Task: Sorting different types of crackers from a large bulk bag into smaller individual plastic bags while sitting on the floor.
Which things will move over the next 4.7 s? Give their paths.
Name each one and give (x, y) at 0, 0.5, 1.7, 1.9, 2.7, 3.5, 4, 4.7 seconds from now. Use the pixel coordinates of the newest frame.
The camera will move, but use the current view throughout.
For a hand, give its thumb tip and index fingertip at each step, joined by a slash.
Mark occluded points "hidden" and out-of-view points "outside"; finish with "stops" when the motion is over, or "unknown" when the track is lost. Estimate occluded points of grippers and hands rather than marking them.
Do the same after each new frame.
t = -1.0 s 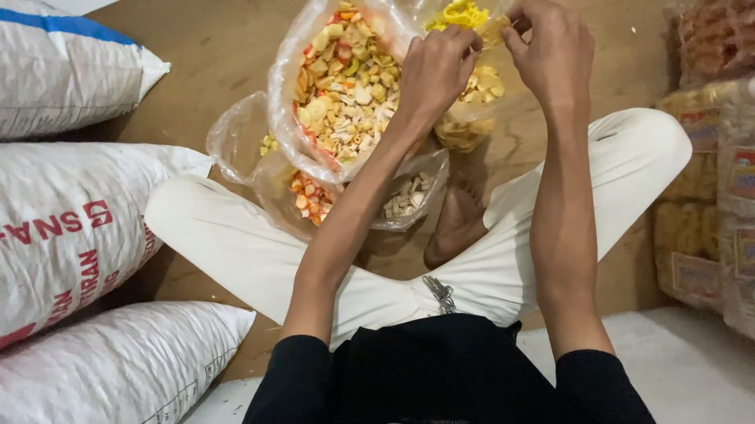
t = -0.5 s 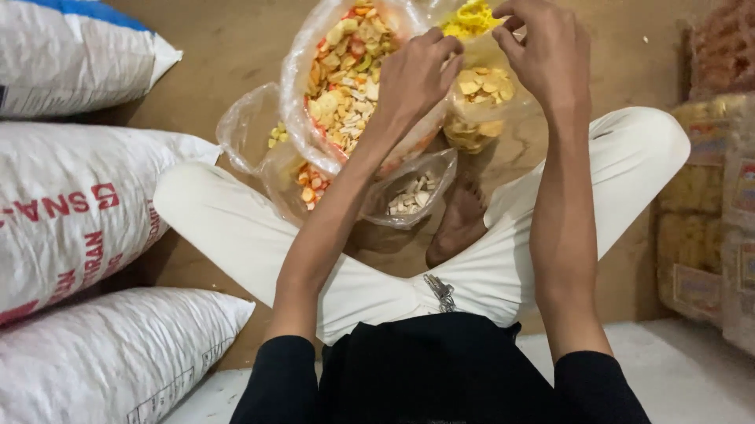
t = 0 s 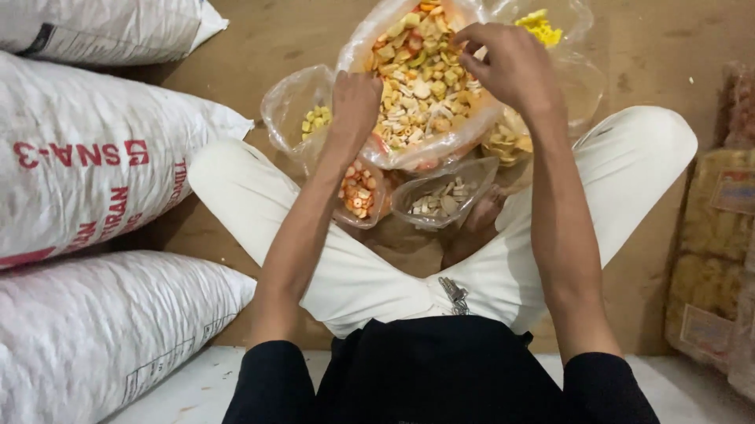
round pale yellow cracker: hidden hidden (420, 61) (460, 48) hidden hidden hidden hidden
round pale yellow cracker: hidden hidden (402, 72) (441, 66) hidden hidden hidden hidden
left hand: (362, 88)/(370, 97) (364, 99)/(367, 94) (403, 76)/(402, 65) (436, 75)/(431, 70) (571, 74)/(577, 55) (374, 65)/(378, 69) (376, 108)/(381, 110) (377, 102)/(378, 95)
right hand: (460, 56)/(455, 41) (392, 90)/(386, 71) (431, 58)/(433, 57) (474, 46)/(478, 45) (618, 41)/(622, 39) (424, 52)/(426, 50) (410, 85)/(409, 95) (431, 85)/(422, 87)

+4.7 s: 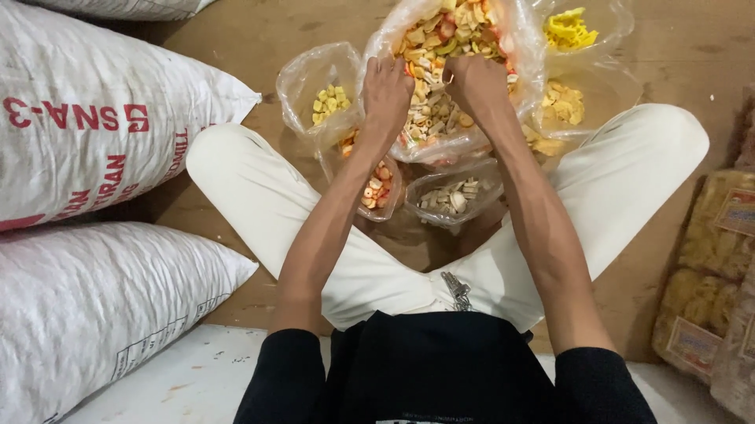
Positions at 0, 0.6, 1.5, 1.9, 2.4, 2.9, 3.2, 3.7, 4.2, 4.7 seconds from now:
round pale yellow cracker: hidden hidden hidden hidden hidden hidden hidden (422, 59) (460, 62) hidden
left hand: (402, 91)/(403, 83) (416, 77)/(414, 92) (619, 71)/(631, 56) (560, 61)/(552, 56) (412, 85)/(417, 106) (405, 100)/(406, 116) (392, 95)/(403, 114) (411, 73)/(416, 71) (450, 71)/(447, 68) (565, 63)/(567, 56)
right hand: (460, 79)/(451, 81) (469, 68)/(465, 70) (646, 60)/(646, 55) (595, 46)/(595, 41) (471, 57)/(462, 57) (434, 75)/(418, 78) (429, 73)/(417, 82) (430, 70)/(429, 69) (468, 62)/(469, 57) (608, 42)/(609, 43)

